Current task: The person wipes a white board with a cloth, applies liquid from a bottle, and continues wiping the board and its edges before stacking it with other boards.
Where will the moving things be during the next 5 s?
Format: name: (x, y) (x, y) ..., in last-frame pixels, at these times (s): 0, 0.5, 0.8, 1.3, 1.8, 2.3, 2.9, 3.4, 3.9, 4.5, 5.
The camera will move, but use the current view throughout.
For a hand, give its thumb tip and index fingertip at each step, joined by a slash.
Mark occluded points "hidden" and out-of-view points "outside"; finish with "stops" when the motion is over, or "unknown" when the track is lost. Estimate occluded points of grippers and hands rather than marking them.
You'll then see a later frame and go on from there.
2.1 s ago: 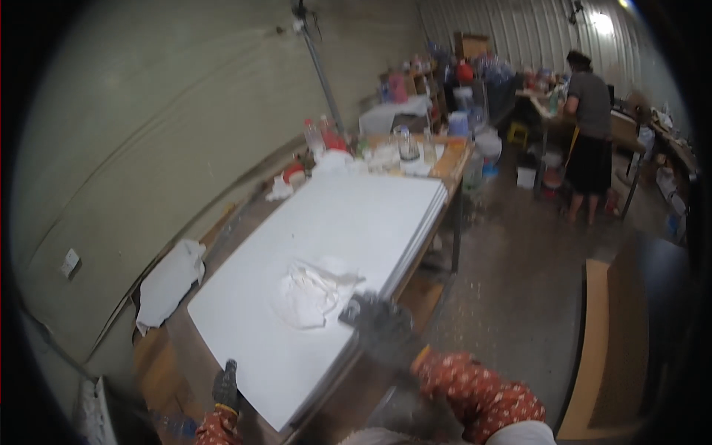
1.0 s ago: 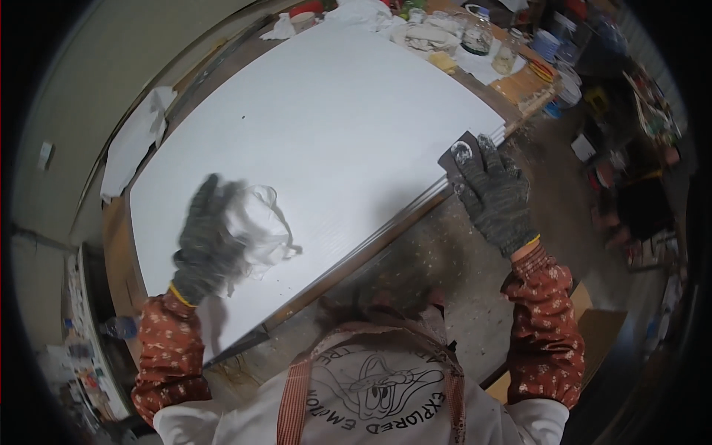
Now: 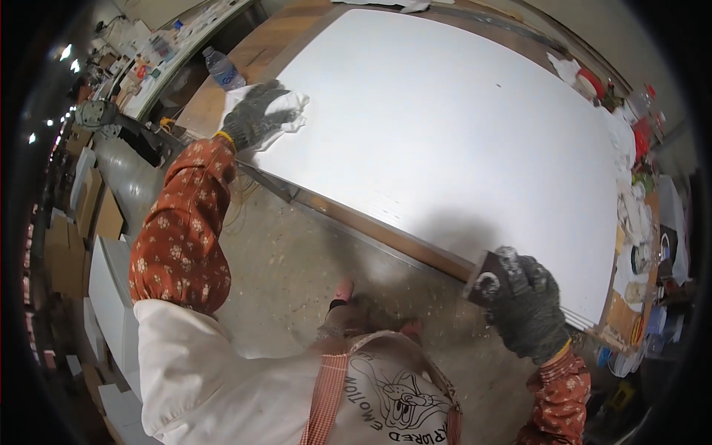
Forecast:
white wiping cloth: (273, 115) (276, 100) (276, 101) (285, 113) (564, 154) (561, 167) (558, 159) (564, 162) (568, 160) (572, 163) (593, 192)
dark sanding block: (487, 280) (262, 187) (329, 184) (390, 229) (254, 155) (314, 193) (281, 186) (233, 165) (266, 177) (344, 211) (460, 263)
left hand: (287, 120)/(283, 95) (329, 111)/(338, 80) (337, 191)/(338, 131) (397, 243)/(399, 209) (265, 162)/(243, 137) (347, 213)/(322, 180) (300, 194)/(276, 170) (248, 167)/(227, 153) (272, 180)/(247, 158) (350, 233)/(326, 187) (452, 277)/(440, 241)
right hand: (487, 311)/(484, 273) (291, 199)/(285, 183) (343, 215)/(336, 187) (299, 141)/(293, 103) (558, 171)/(566, 158) (550, 181)/(558, 165) (548, 180)/(555, 162) (557, 186)/(564, 169) (565, 190)/(572, 174) (567, 190)/(574, 176) (578, 217)/(583, 195)

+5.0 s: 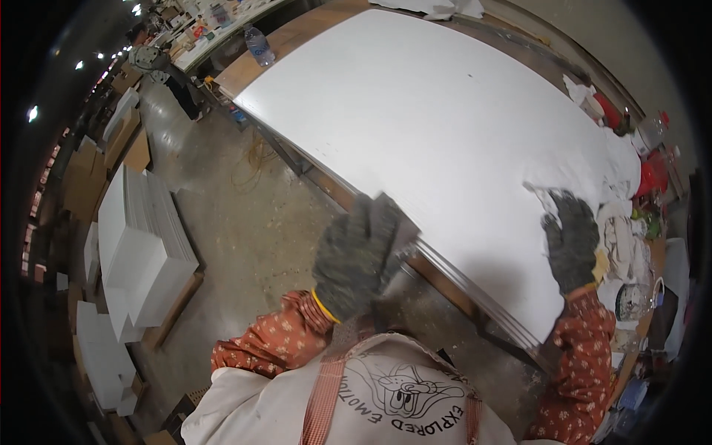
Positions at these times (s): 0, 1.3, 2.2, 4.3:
white wiping cloth: (565, 187) (563, 201) hidden (559, 160)
dark sanding block: (393, 222) (456, 270) (466, 282) (280, 137)
left hand: (386, 238)/(371, 191) (484, 309)/(499, 276) (492, 330)/(513, 293) (282, 130)/(275, 126)
right hand: (552, 221)/(560, 197) (542, 239)/(547, 212) unknown

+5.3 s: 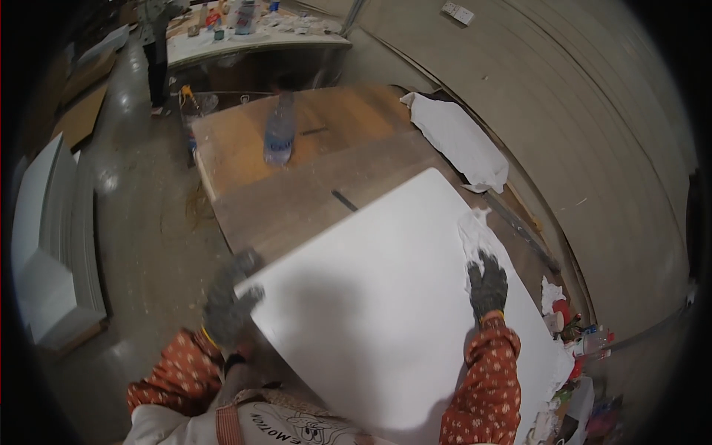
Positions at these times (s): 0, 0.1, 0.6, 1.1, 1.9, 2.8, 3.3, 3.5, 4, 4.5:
white wiping cloth: (478, 236) (461, 209) (266, 280) (349, 301) outside (485, 345) (447, 415) (443, 421) (463, 433) (452, 314)
dark sanding block: (245, 267) (260, 283) (210, 225) (336, 305) outside stops
small stained plastic bottle with white cap: outside outside outside outside outside outside outside outside outside (542, 428)
left hand: (258, 294)/(248, 258) (268, 312)/(260, 271) (221, 265)/(221, 205) (274, 332)/(332, 307) outside (494, 352)/(500, 332) (451, 411)/(465, 399) (442, 418)/(462, 409) (469, 444)/(490, 435) (457, 314)/(468, 288)
right hand: (471, 267)/(483, 253) (453, 234)/(465, 223) (250, 347)/(257, 305) (306, 336)/(348, 315) outside outside outside outside outside (524, 437)/(551, 422)

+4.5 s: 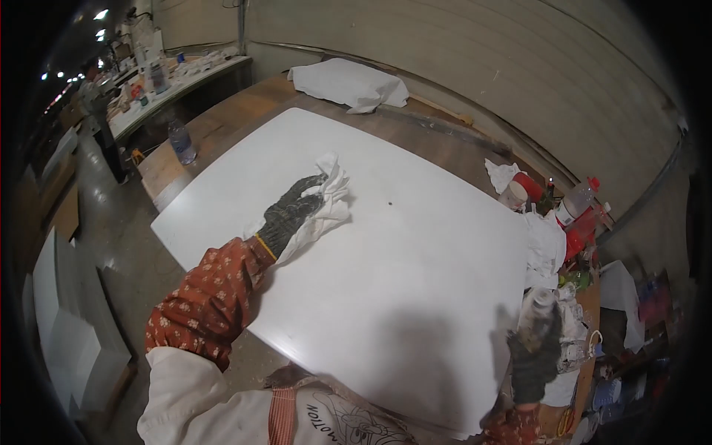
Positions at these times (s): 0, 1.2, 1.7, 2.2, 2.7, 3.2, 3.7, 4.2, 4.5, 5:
white wiping cloth: (320, 202) (355, 285) (283, 199) (268, 183) (270, 159) (220, 157) (222, 170) stops
dark sanding block: (528, 378) (528, 378) (525, 376) (511, 307) (468, 176) (398, 151) (363, 131) (356, 129) (415, 150) (397, 139)
small stained plastic bottle with white cap: (538, 314) (403, 250) (280, 163) (260, 166) (259, 166) (242, 156) (256, 166) (254, 162) (254, 169) (254, 169)
left hand: (319, 198)/(330, 176) (394, 279)/(413, 245) (302, 202)/(297, 166) (285, 190)/(279, 157) (280, 189)/(273, 162) (258, 171)/(262, 153) (267, 189)/(257, 158) (266, 184)/(259, 155) (264, 196)/(258, 165) (269, 199)/(260, 158)
right hand: (519, 333)/(554, 304) (385, 278)/(440, 239) (512, 375)/(526, 372) (497, 323)/(515, 302) (457, 187)/(462, 177) (396, 165)/(403, 154) (359, 145)/(365, 139) (361, 147)/(366, 135) (417, 163)/(409, 150) (409, 156)/(400, 139)

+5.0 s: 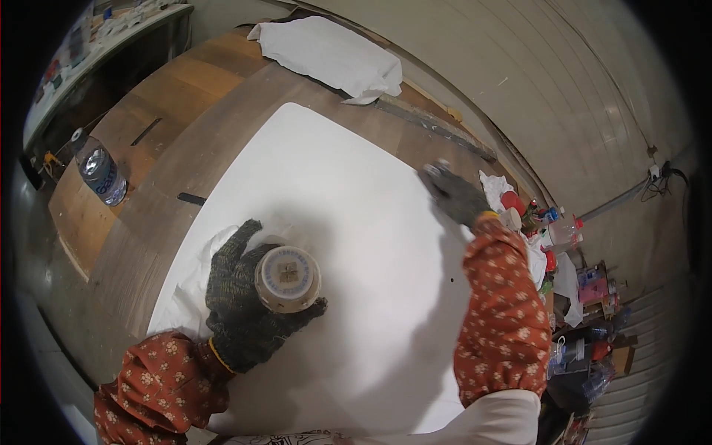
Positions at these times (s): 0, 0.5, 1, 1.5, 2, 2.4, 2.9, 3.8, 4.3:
white wiping cloth: (204, 276) (201, 276) (196, 285) (195, 288) (203, 280) (191, 281) (182, 285) (261, 271) (161, 289)
dark sanding block: (434, 178) (388, 150) (376, 140) (367, 131) (412, 160) (346, 135) (239, 132) (448, 194) (507, 257)
small stained plastic bottle with white cap: (288, 279) (293, 281) (302, 281) (310, 281) (292, 283) (291, 276) (277, 277) (264, 256) (169, 229)
left hand: (310, 308)/(282, 246) (319, 308)/(290, 257) (315, 308)/(292, 256) (311, 301)/(283, 244) (319, 312)/(287, 257) (323, 307)/(298, 252) (306, 307)/(279, 248) (254, 259)/(273, 231) (235, 257)/(220, 210)
right hand: (436, 193)/(424, 167) (386, 164)/(375, 144) (372, 150)/(367, 135) (369, 145)/(356, 124) (411, 177)/(399, 157) (365, 154)/(351, 132) (264, 143)/(254, 126) (436, 179)/(436, 174) (508, 273)/(508, 269)

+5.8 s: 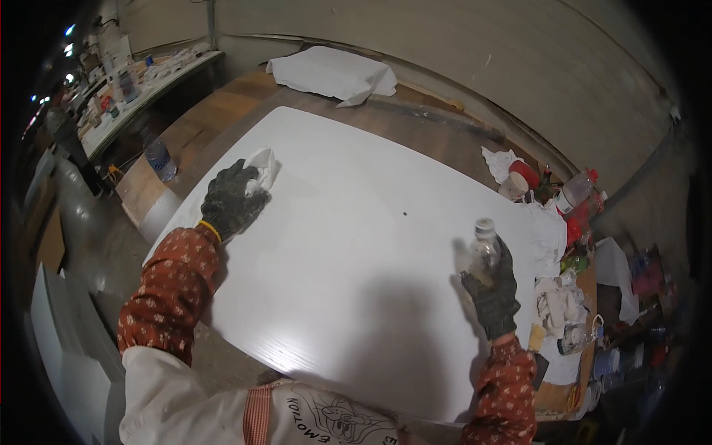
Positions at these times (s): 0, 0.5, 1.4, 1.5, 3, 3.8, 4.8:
white wiping cloth: (256, 176) (247, 177) (319, 128) (328, 127) (367, 178) (289, 136) (357, 136)
small stained plastic bottle with white cap: (484, 254) (385, 167) (450, 172) (457, 174) (483, 227) (409, 193) (505, 232)
left hand: (261, 196)/(255, 172) (264, 190)/(252, 156) (328, 135)/(327, 119) (342, 143)/(341, 126) (390, 200)/(398, 185) (292, 148)/(294, 135) (364, 159)/(365, 149)
right hand: (457, 275)/(492, 237) (395, 175)/(396, 150) (425, 192)/(464, 169) (429, 197)/(469, 175) (454, 231)/(503, 225) (431, 199)/(423, 178) (475, 236)/(519, 237)

